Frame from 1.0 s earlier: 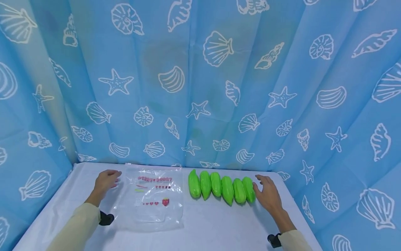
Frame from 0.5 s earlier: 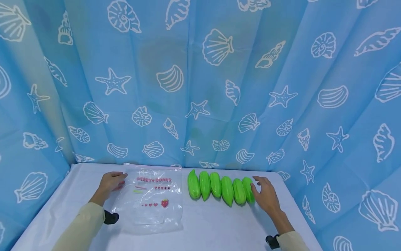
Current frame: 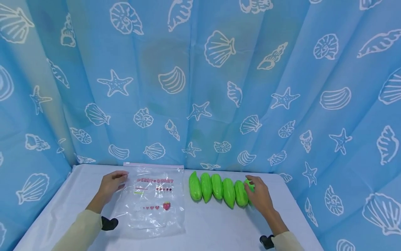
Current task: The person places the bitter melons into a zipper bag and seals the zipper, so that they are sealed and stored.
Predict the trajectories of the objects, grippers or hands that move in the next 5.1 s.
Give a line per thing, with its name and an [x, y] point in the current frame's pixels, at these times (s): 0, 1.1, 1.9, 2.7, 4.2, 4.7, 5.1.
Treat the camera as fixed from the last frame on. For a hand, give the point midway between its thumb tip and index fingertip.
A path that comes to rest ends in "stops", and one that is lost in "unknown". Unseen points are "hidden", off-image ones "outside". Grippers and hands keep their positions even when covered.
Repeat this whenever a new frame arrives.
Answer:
clear printed zipper bag: [151, 199] [166, 213] [176, 220] [176, 222] [175, 226] stops
left hand: [134, 173] [144, 179] [153, 180] [155, 183] stops
right hand: [246, 178] [209, 176] [211, 186] [205, 177] [161, 178] stops

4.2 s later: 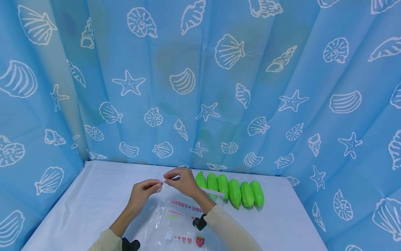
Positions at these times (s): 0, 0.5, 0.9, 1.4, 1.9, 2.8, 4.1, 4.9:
left hand: [166, 180] [167, 180] [165, 180] [166, 180] [167, 181] [168, 180] [157, 177] [154, 177]
right hand: [169, 176] [169, 177] [168, 176] [167, 178] [170, 180] [171, 180] [190, 182] [199, 184]

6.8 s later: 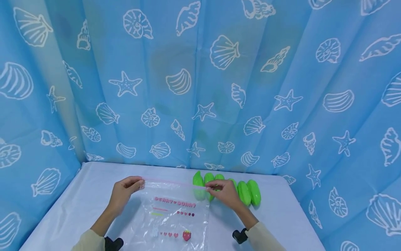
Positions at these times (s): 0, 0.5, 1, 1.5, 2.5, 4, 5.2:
clear printed zipper bag: [172, 218] [173, 218] [176, 221] [179, 223] [186, 225] [173, 231] [180, 227]
left hand: [149, 178] [156, 177] [160, 187] [168, 192] [169, 202] [172, 212] [167, 204]
right hand: [209, 185] [208, 184] [207, 185] [206, 184] [206, 182] [179, 197] [195, 201]

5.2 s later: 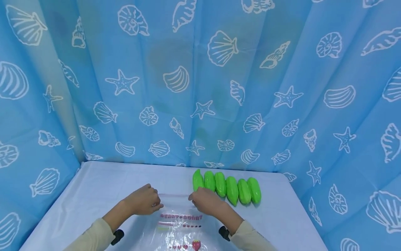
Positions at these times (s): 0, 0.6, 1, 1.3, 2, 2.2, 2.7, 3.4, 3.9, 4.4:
clear printed zipper bag: [179, 226] [175, 181] [176, 215] [177, 215] [178, 220] [177, 220] [180, 225] [178, 227] stops
left hand: [166, 203] [160, 177] [161, 198] [159, 198] [170, 190] [171, 183] [172, 196] [166, 193] [162, 194] [162, 193]
right hand: [194, 199] [192, 178] [195, 189] [198, 192] [200, 200] [200, 200] [200, 203] [198, 204] [198, 200] [212, 194]

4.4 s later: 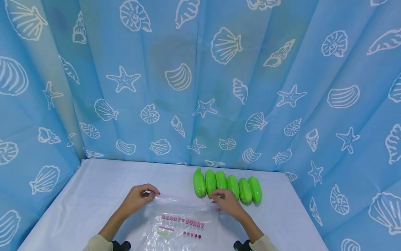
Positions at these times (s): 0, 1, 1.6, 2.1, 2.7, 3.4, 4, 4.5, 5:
green bitter melon: [255, 190] [255, 190] [255, 190] [253, 188] [254, 188] [245, 175] [216, 178] [197, 183] [187, 191]
right hand: [213, 193] [212, 207] [240, 176] [257, 180] [257, 181] [249, 169] [219, 168] [200, 173] [189, 182]

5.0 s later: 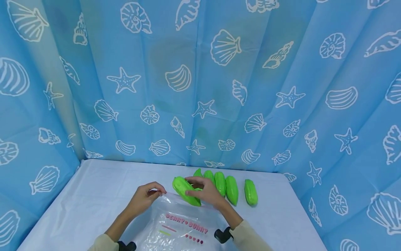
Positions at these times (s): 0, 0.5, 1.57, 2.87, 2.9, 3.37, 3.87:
clear printed zipper bag: [180, 227] [178, 228] [171, 231] [160, 226] [160, 226] [161, 218] [162, 217]
green bitter melon: [186, 191] [184, 197] [181, 222] [181, 221] [180, 220] [178, 215] [173, 212]
left hand: [168, 189] [168, 189] [177, 187] [132, 196] [131, 197] [142, 192] [146, 189]
right hand: [189, 183] [186, 191] [185, 212] [187, 211] [187, 211] [187, 205] [185, 202]

